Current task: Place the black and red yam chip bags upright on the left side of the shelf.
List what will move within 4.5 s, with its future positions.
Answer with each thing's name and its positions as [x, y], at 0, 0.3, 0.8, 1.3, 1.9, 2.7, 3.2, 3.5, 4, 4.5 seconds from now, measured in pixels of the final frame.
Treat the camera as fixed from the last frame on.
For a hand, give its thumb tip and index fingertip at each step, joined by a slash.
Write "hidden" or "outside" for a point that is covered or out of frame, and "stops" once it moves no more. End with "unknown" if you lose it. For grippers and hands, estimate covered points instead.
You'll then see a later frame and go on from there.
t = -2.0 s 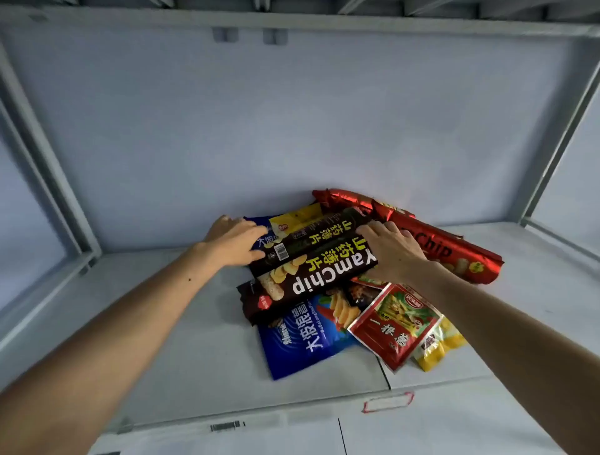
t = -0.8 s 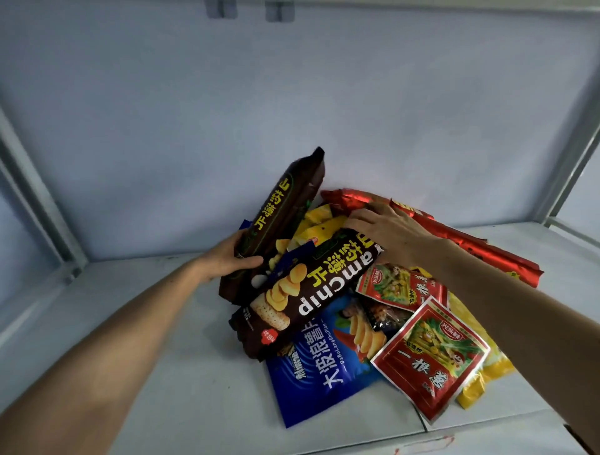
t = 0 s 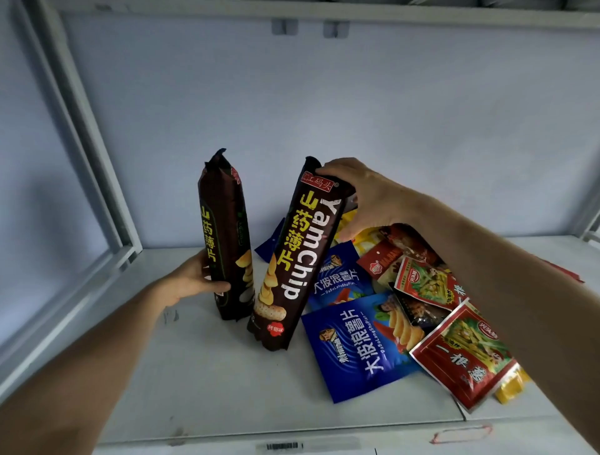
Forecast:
black yam chip bag: [227, 238] [226, 239] [223, 238] [204, 235] [172, 214] [154, 150] stops
black yam chip bag: [300, 253] [290, 254] [286, 251] [271, 250] [238, 235] [171, 229] [178, 215] stops
red yam chip bag: [399, 209] [399, 209] [399, 209] [399, 209] [399, 209] [399, 209] [399, 209] [399, 209] [414, 213] [408, 212]
red yam chip bag: [562, 270] [562, 270] [562, 270] [562, 270] [562, 270] [562, 270] [562, 270] [562, 270] [545, 243] [537, 240]
left hand: [233, 293]/[230, 254] [235, 251]/[225, 213] [236, 213]/[213, 180] [203, 193]/[192, 163] [161, 176]/[147, 155] [119, 110]/[118, 115] [322, 151]/[314, 151] [395, 208]/[385, 202] [396, 224]/[395, 185] [392, 216]/[391, 197]
right hand: [340, 239]/[320, 171] [307, 197]/[310, 167] [267, 239]/[303, 213] [270, 317]/[277, 270] [238, 299]/[249, 262] [175, 286]/[210, 252] [340, 274]/[357, 253] [461, 283]/[474, 258] [507, 273]/[516, 238] [504, 280]/[507, 239]

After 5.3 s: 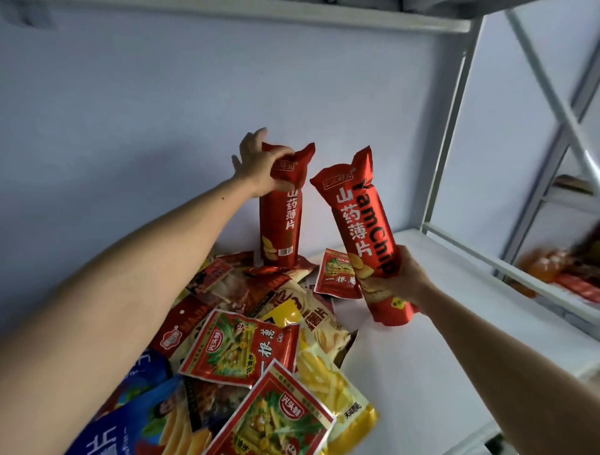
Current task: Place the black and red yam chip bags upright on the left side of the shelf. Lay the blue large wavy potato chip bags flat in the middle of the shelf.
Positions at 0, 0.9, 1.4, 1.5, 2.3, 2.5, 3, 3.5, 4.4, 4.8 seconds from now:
red yam chip bag: [283, 206] [268, 177] [62, 214] outside outside outside outside outside stops
red yam chip bag: [366, 239] [362, 223] [195, 220] [149, 238] outside outside outside outside stops
blue wavy potato chip bag: [136, 427] [136, 427] [136, 427] [136, 427] [136, 427] [136, 427] [136, 427] [136, 427] outside outside
blue wavy potato chip bag: [139, 375] [139, 375] [139, 375] [139, 375] [139, 375] [139, 375] [139, 375] [139, 375] [116, 358] [108, 348]
left hand: [292, 188]/[291, 155] [285, 155]/[243, 129] [71, 174]/outside outside outside outside outside outside [77, 401]/[68, 386] [60, 382]/[48, 387]
right hand: [364, 282]/[384, 252] [352, 269]/[375, 243] [191, 295]/[227, 246] [148, 317]/[188, 261] outside outside outside outside outside/[132, 386] outside/[126, 391]

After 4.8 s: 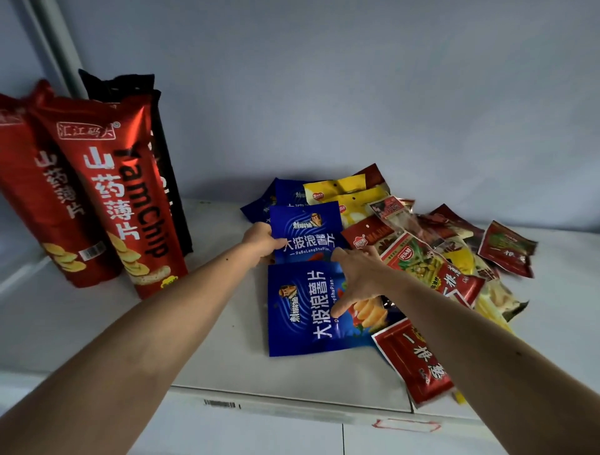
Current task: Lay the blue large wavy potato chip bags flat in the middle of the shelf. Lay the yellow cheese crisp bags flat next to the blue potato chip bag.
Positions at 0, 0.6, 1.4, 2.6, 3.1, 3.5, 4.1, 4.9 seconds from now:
blue wavy potato chip bag: [323, 308] [283, 273] [229, 273] stops
blue wavy potato chip bag: [307, 233] [257, 209] [243, 222] [265, 251] hidden hidden hidden hidden
blue wavy potato chip bag: [292, 193] [292, 193] [292, 193] [247, 209] [228, 204] [230, 214] [230, 214] hidden
blue wavy potato chip bag: [260, 205] [260, 205] [260, 205] [291, 214] [284, 224] [280, 209] [280, 209] hidden
yellow cheese crisp bag: [334, 189] [334, 189] [334, 189] [334, 189] [334, 189] [326, 217] [322, 191] [234, 186]
yellow cheese crisp bag: [358, 204] [358, 204] [358, 204] [358, 204] [358, 204] [359, 218] [361, 212] [297, 221]
left hand: [287, 241]/[278, 241] [226, 200]/[227, 207] [251, 262]/[254, 228] [243, 206]/[235, 196] [259, 217]/[251, 201] [326, 215]/[306, 203] [334, 181]/[326, 182] [243, 195]/[219, 168]
right hand: [328, 314]/[331, 263] [308, 255]/[313, 249] [316, 259]/[317, 240] [295, 245]/[304, 224] [280, 258]/[276, 239] [354, 249]/[353, 228] [361, 228]/[384, 218] [302, 230]/[322, 224]

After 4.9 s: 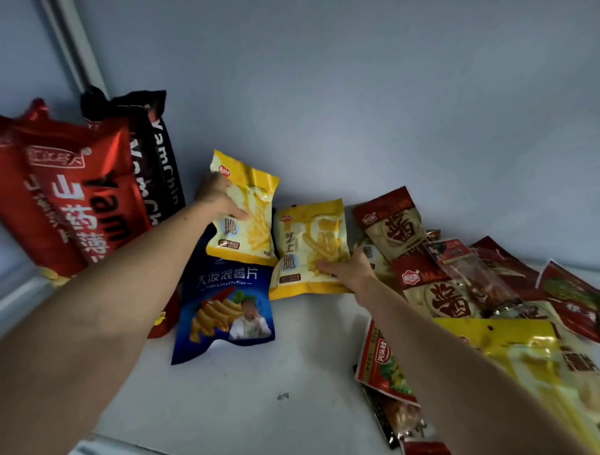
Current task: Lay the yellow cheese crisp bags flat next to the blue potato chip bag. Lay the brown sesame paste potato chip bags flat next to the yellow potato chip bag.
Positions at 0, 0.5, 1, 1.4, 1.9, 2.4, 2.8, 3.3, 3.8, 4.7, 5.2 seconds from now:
yellow cheese crisp bag: [525, 371] [525, 371] [525, 371] outside outside [583, 336] outside [376, 295] [300, 313] [309, 325] [309, 325]
yellow cheese crisp bag: [373, 258] [373, 258] [373, 258] [373, 258] [373, 258] [373, 258] [373, 258] [373, 258] [373, 258] [380, 244] [362, 202]
brown sesame paste chip bag: [433, 289] [433, 289] [433, 289] [433, 289] [433, 289] [446, 283] [414, 217] [295, 232] [287, 220] stops
brown sesame paste chip bag: [394, 225] [394, 225] [394, 225] [394, 225] [394, 225] [394, 225] [394, 225] [394, 225] [394, 225] [412, 238] [439, 191]
small red snack bag: outside outside outside outside [440, 404] [446, 422] stops
small red snack bag: [386, 364] [386, 364] [386, 364] [392, 366] [361, 342] [373, 340] stops
left hand: [252, 220]/[230, 188] [272, 202]/[269, 184] [497, 363]/[462, 290] outside/[463, 351] [460, 386]/[428, 320] [439, 268]/[428, 265] [386, 178]/[381, 184] [290, 191]/[282, 190] [321, 264]/[312, 225] [391, 258]/[366, 243] [362, 221]/[332, 198]
right hand: [315, 263]/[339, 255] [327, 261]/[344, 250] [528, 337]/[547, 321] [531, 388]/[559, 384] [563, 349]/[580, 343] [569, 305]/[586, 302] [589, 242]/[597, 241] [386, 267]/[395, 261] [329, 279]/[347, 275] [439, 256]/[456, 255] [448, 224]/[456, 228]

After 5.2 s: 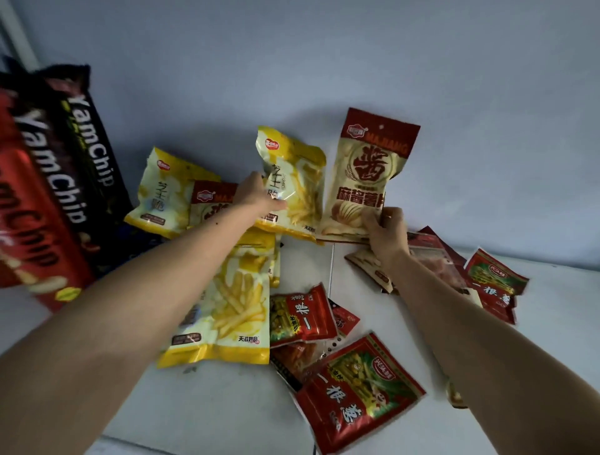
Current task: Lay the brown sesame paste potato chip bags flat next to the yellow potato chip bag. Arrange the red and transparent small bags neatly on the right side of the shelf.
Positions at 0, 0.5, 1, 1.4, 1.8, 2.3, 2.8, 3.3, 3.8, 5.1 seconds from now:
yellow cheese crisp bag: [291, 186] [169, 203] stops
brown sesame paste chip bag: [367, 176] [241, 223] [243, 231] [263, 219] stops
brown sesame paste chip bag: [467, 300] [467, 300] [467, 300] [455, 343] [453, 332] [415, 326] [396, 326] [258, 234] [211, 234] [211, 254]
brown sesame paste chip bag: [373, 267] [373, 267] [373, 267] [373, 267] [384, 271] [358, 273] [346, 219] [166, 167] [163, 189] [164, 226]
small red snack bag: [298, 317] [298, 317] [298, 317] [298, 317] [298, 317] [298, 317] [298, 317] [298, 317] [298, 317] [318, 316]
small red snack bag: hidden [376, 233] [376, 233] [376, 233] [376, 233] [384, 224] [392, 229] [375, 242] stops
transparent snack packet: [311, 349] [311, 349] [311, 349] [311, 349] [311, 349] [311, 349] [311, 349] [311, 349] [311, 349] [332, 338]
left hand: [287, 203]/[261, 181] [164, 223]/[140, 179] [248, 191]/[253, 175] [374, 252]/[355, 242] [409, 266]/[364, 248] [367, 270]/[348, 254] [332, 246]/[323, 236] [176, 191]/[149, 185] [173, 215]/[168, 190] [320, 367]/[340, 297]
right hand: [366, 207]/[376, 212] [240, 239]/[259, 219] [290, 247]/[313, 233] [405, 332]/[456, 287] [429, 326]/[466, 300] [402, 307]/[444, 312] [387, 319]/[394, 300] [254, 219]/[267, 222] [211, 249]/[243, 220] [348, 330]/[356, 322]

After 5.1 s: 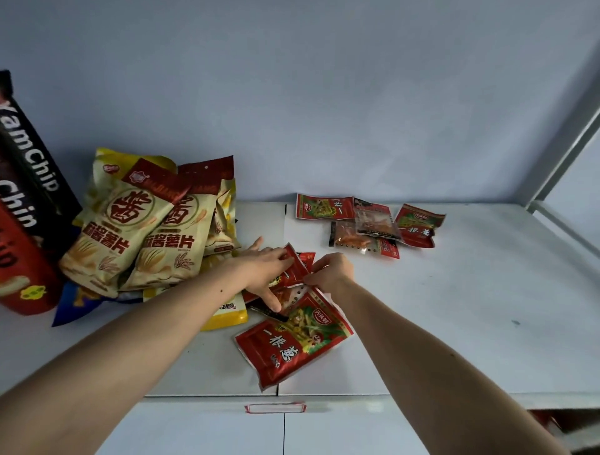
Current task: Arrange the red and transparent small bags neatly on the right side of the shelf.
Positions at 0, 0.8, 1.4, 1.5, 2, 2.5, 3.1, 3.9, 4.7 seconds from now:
small red snack bag: [279, 274] [334, 275] [353, 256] [350, 248] [362, 224] [375, 224] [433, 218] [456, 231] [550, 268]
small red snack bag: [417, 226] [417, 226] [417, 226] [420, 222] [416, 227] [435, 228] [519, 229] [580, 232] [580, 232]
transparent snack packet: [292, 289] [371, 273] [392, 259] [392, 253] [380, 247] [375, 252] [459, 254] [466, 265] [450, 234]
transparent snack packet: [376, 220] [376, 220] [376, 220] [376, 220] [391, 218] [403, 207] [463, 198] [471, 194] [449, 190]
left hand: [283, 310]/[295, 254] [357, 277]/[328, 238] [381, 253]/[355, 243] [379, 248]/[354, 239] [389, 219]/[364, 215] [399, 223]/[381, 211] [468, 214]/[446, 207] [481, 223]/[454, 220] [443, 214]/[435, 207]
right hand: [304, 279]/[310, 272] [381, 256]/[378, 253] [398, 243]/[399, 245] [409, 238]/[411, 239] [412, 238]/[430, 220] [438, 246]/[450, 220] [525, 248]/[515, 227] [482, 239]/[488, 237] [564, 225]/[554, 227]

